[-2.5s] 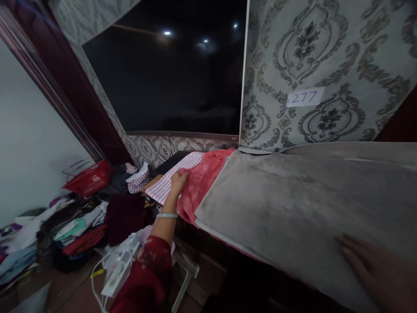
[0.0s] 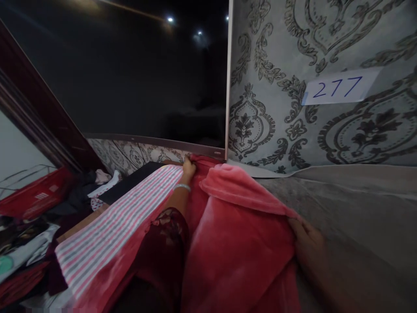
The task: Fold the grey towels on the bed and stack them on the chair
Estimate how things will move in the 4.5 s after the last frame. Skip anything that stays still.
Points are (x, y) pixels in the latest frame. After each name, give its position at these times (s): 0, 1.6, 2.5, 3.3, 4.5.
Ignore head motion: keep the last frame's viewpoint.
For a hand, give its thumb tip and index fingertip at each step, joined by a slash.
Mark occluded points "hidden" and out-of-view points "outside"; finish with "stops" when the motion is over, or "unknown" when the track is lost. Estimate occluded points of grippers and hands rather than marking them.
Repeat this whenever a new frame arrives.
coral red fleece blanket: (231, 235) (209, 252) (158, 230) (152, 224) hidden
left hand: (194, 163)/(191, 157) outside (158, 185)/(154, 181) (204, 206)/(206, 203) unknown
right hand: (287, 216)/(278, 220) (284, 217)/(284, 231) (281, 215)/(268, 224) (279, 213)/(268, 223) (279, 211)/(268, 223)

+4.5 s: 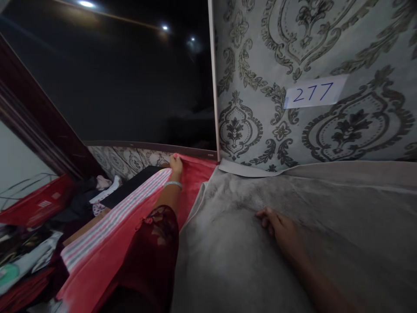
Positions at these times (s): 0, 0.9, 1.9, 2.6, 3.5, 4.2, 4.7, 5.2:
grey plush towel: (306, 239) (306, 239) (306, 239) (311, 250) (337, 286) (306, 254) (304, 245) (306, 248)
coral red fleece blanket: hidden (184, 208) (149, 227) stops
right hand: (265, 207)/(258, 218) (265, 207)/(258, 219) (264, 208)/(257, 218) (242, 177)/(238, 167) outside (251, 161)/(247, 164) (247, 149)/(245, 149) (237, 180)/(245, 180)

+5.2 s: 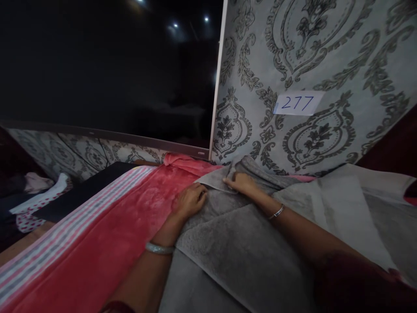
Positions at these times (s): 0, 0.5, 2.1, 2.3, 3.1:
grey plush towel: (274, 239) (271, 238) (300, 294) (306, 295) outside
left hand: (204, 195)/(207, 197) (199, 195)/(196, 181) outside outside (205, 223)/(208, 205)
right hand: (224, 181)/(231, 181) (208, 177)/(204, 167) (372, 278)/(380, 263) (393, 289)/(381, 274) (305, 249)/(285, 232)

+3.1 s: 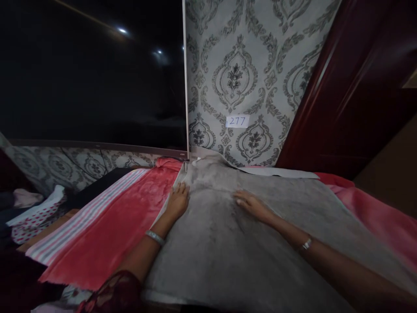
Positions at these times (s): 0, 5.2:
grey plush towel: (248, 239) (252, 221)
left hand: (186, 195)/(188, 186) (199, 181)/(199, 179)
right hand: (236, 197)/(231, 194) (307, 195)/(301, 191)

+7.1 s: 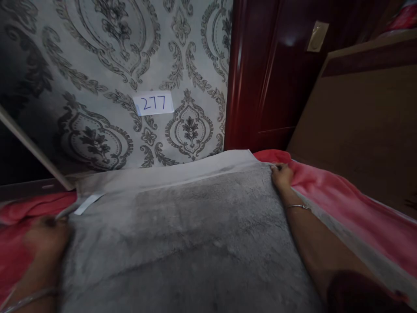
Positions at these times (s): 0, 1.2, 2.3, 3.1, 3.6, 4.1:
grey plush towel: (186, 248) outside stops
left hand: (64, 211)/(60, 214) (171, 219)/(176, 202) (151, 208)/(145, 194) outside/(90, 309) outside outside
right hand: (272, 166)/(271, 165) (242, 173)/(240, 167) (208, 197)/(206, 184) (305, 273)/(287, 239) outside/(260, 266) (321, 240)/(313, 219)

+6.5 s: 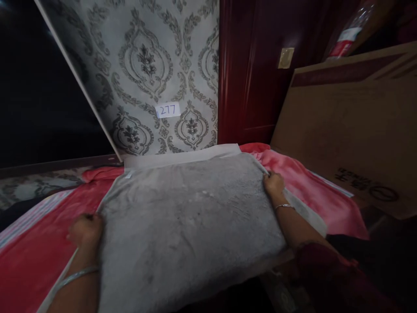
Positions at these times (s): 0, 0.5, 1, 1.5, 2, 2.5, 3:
grey plush towel: (189, 217) (194, 216) (195, 217) (195, 216) (195, 212) (194, 198) (193, 195)
left hand: (97, 215)/(94, 219) (93, 212)/(94, 218) (98, 214)/(92, 209) (95, 218)/(94, 214) (189, 193)/(192, 184) (197, 194)/(198, 183) (198, 195)/(196, 184)
right hand: (265, 174)/(267, 172) (271, 171)/(270, 171) (264, 171)/(268, 166) (267, 172)/(265, 170) (254, 163)/(256, 162) (243, 151)/(244, 152) (243, 151)/(241, 151)

